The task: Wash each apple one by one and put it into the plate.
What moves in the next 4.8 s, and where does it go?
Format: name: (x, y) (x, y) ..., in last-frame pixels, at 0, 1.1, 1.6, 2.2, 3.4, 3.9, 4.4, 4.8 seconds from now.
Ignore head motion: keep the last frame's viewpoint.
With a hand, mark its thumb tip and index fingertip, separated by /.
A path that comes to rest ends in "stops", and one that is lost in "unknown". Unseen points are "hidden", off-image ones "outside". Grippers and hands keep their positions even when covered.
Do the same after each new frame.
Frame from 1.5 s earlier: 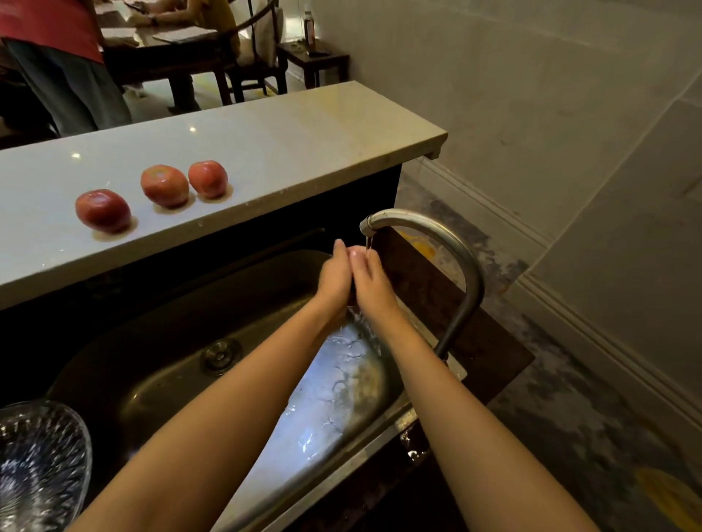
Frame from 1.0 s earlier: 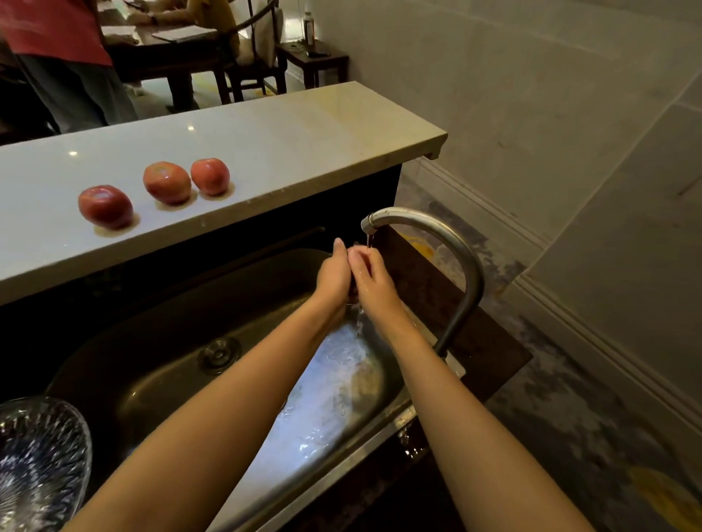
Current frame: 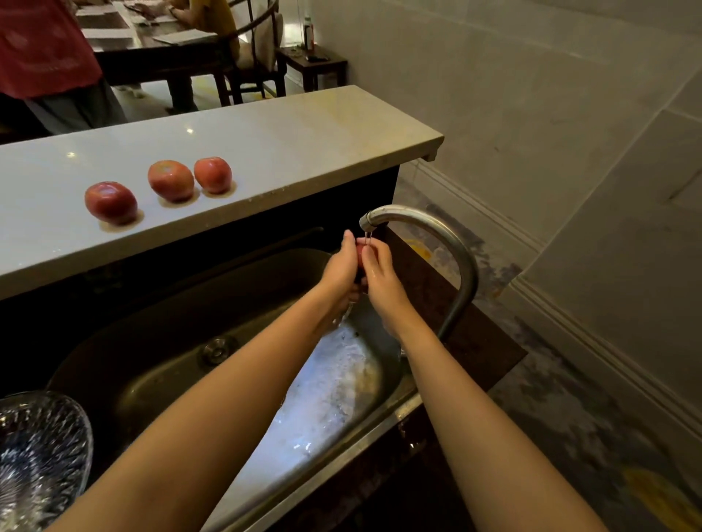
small red apple: (361, 252) (366, 259) (345, 262) (197, 336) outside outside outside outside
dark red apple: (111, 202) (111, 202) (111, 202) (111, 202) (111, 202) (111, 202) (124, 199) (215, 239)
left hand: (350, 230)/(378, 256) (376, 251)/(376, 254) (357, 266)/(349, 237) (228, 340)/(223, 313) (8, 497)/outside (19, 466)/outside (146, 210)/(108, 167) (234, 255)/(218, 216)
right hand: (365, 247)/(355, 241) (379, 244)/(358, 256) (357, 249)/(345, 246) (203, 333)/(216, 327) (4, 464)/(3, 416) (141, 252)/(153, 212) (162, 292)/(156, 209) (253, 235)/(233, 233)

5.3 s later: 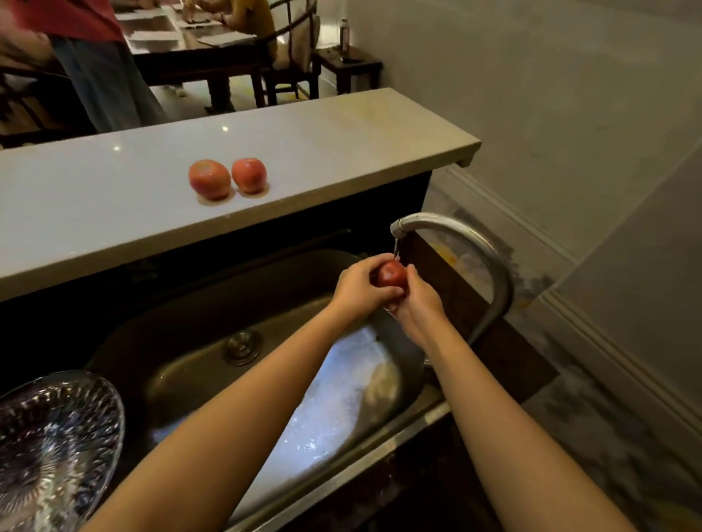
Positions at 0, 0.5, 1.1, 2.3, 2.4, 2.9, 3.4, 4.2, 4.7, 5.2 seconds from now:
dark red apple: (391, 275) (385, 272) (386, 254) (390, 252) (390, 260) (399, 271) (408, 277) (272, 322) outside outside
clear cut-glass plate: (46, 455) (46, 455) (46, 455) (46, 455) (46, 455) (46, 455) (46, 455) (46, 455) (46, 455) (82, 454)
left hand: (401, 290)/(395, 255) (394, 274)/(393, 254) (397, 241)/(403, 249) (370, 233)/(398, 253) (386, 235)/(411, 254) (402, 248)/(418, 258) (414, 252)/(411, 267) (296, 317)/(281, 306) (20, 493)/outside outside
right hand: (407, 268)/(389, 271) (385, 253)/(365, 277) (397, 242)/(378, 246) (384, 246)/(380, 247) (396, 242)/(386, 249) (411, 245)/(395, 249) (429, 334)/(426, 326) (318, 333)/(329, 314) (118, 372)/(131, 345) (117, 408)/(111, 379)

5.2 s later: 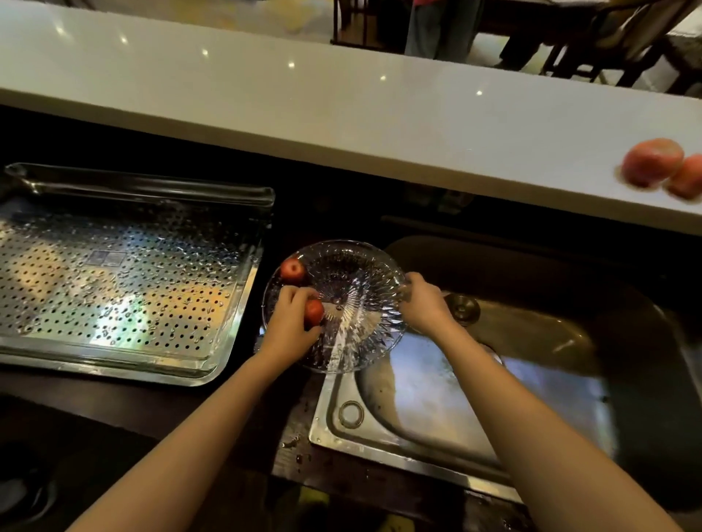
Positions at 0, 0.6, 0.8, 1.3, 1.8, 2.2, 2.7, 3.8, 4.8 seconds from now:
large orange-red apple: (652, 162) (652, 162) (652, 162) (654, 160) outside outside outside outside outside
clear cut-glass plate: (336, 306) (337, 289) stops
left hand: (320, 330)/(317, 295) (404, 270)/(404, 243) (532, 191)/(530, 168) (670, 189)/(647, 134) outside outside outside outside outside
right hand: (406, 301)/(407, 276) (436, 279)/(447, 260) (549, 240)/(568, 216) (651, 246)/outside outside outside outside outside outside

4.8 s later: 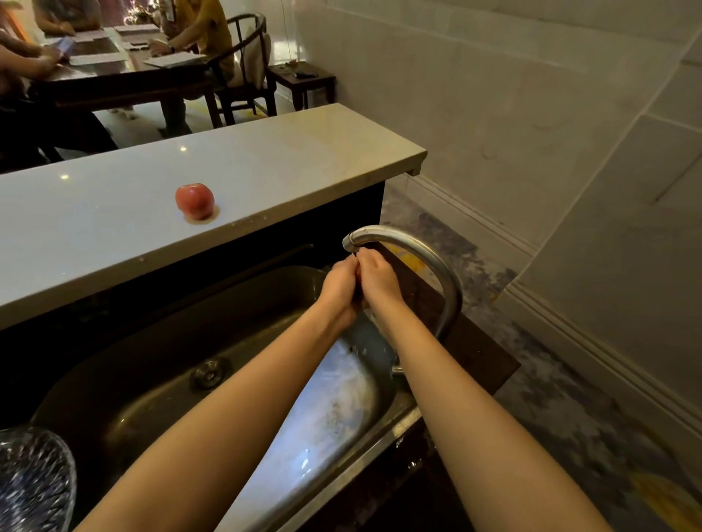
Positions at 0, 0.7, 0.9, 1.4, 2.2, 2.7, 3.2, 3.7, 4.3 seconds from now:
large orange-red apple: (358, 274) (358, 270) (345, 273) (360, 281) (357, 285) (266, 340) outside outside outside
left hand: (358, 258)/(372, 260) (361, 262)/(368, 263) (335, 246)/(359, 263) (354, 252)/(370, 274) (378, 288)/(357, 274) (280, 346)/(264, 317) (11, 507)/outside outside outside/(5, 374)
right hand: (359, 253)/(346, 260) (362, 260)/(346, 269) (349, 253)/(339, 266) (373, 264)/(359, 281) (392, 344)/(387, 345) (271, 362)/(269, 319) (14, 516)/outside outside (20, 394)/(32, 345)

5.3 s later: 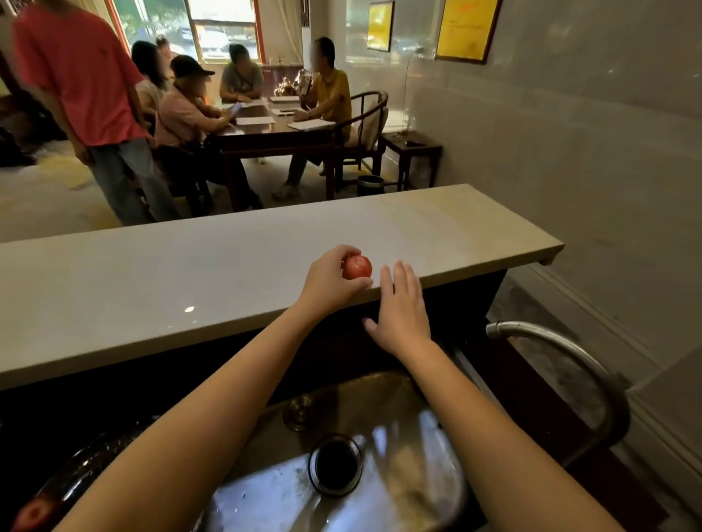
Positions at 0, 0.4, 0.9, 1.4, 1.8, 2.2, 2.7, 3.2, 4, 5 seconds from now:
bright red apple: (356, 268) (392, 332) (462, 398) (470, 371) (475, 369) (475, 369) (485, 359) (476, 356) (478, 357) (490, 375)
metal faucet handle: hidden hidden (529, 482) (525, 481) (525, 478) (516, 476) stops
left hand: (373, 279)/(361, 251) (407, 348)/(401, 313) (477, 424)/(471, 387) (488, 393)/(479, 358) (494, 390)/(484, 356) (478, 341)/(489, 359) (485, 340)/(480, 353) (478, 333)/(488, 346) (486, 339)/(501, 348) (505, 355)/(495, 359)
right hand: (365, 314)/(386, 259) (418, 346)/(414, 323) (521, 456)/(512, 443) (521, 453)/(512, 442) (521, 451)/(512, 437) (482, 354)/(472, 346) (492, 340)/(471, 345) (483, 338)/(468, 340) (487, 337)/(469, 339) (517, 452)/(507, 443)

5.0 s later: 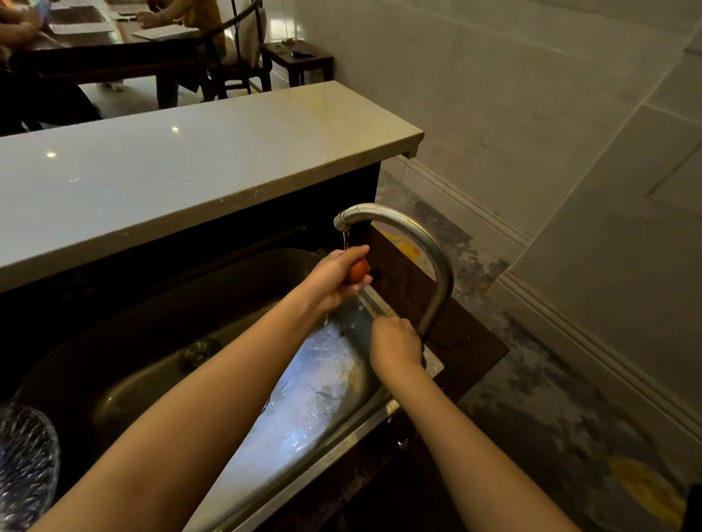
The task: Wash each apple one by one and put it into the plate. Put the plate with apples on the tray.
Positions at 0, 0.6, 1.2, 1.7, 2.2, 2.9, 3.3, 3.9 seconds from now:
dark red apple: hidden hidden outside outside outside (112, 458) (142, 450) (32, 468)
large orange-red apple: hidden hidden outside outside outside (164, 373) (179, 374) (81, 376)
bright red apple: (356, 270) (347, 271) (156, 333) outside outside hidden hidden hidden
clear cut-glass plate: (18, 466) (18, 466) (18, 466) (45, 487) (84, 476) (246, 371) (266, 366) (202, 355)
left hand: (367, 247)/(360, 254) (352, 249)/(350, 263) (171, 340)/(154, 313) outside outside (163, 378)/(167, 354) (179, 372)/(192, 354) (76, 376)/(88, 362)
right hand: (388, 333)/(382, 329) (387, 333)/(381, 324) (179, 328)/(167, 332) (30, 450)/(44, 472) (58, 449)/(36, 480) (208, 338)/(200, 369) (223, 314)/(233, 341) (117, 311)/(129, 343)

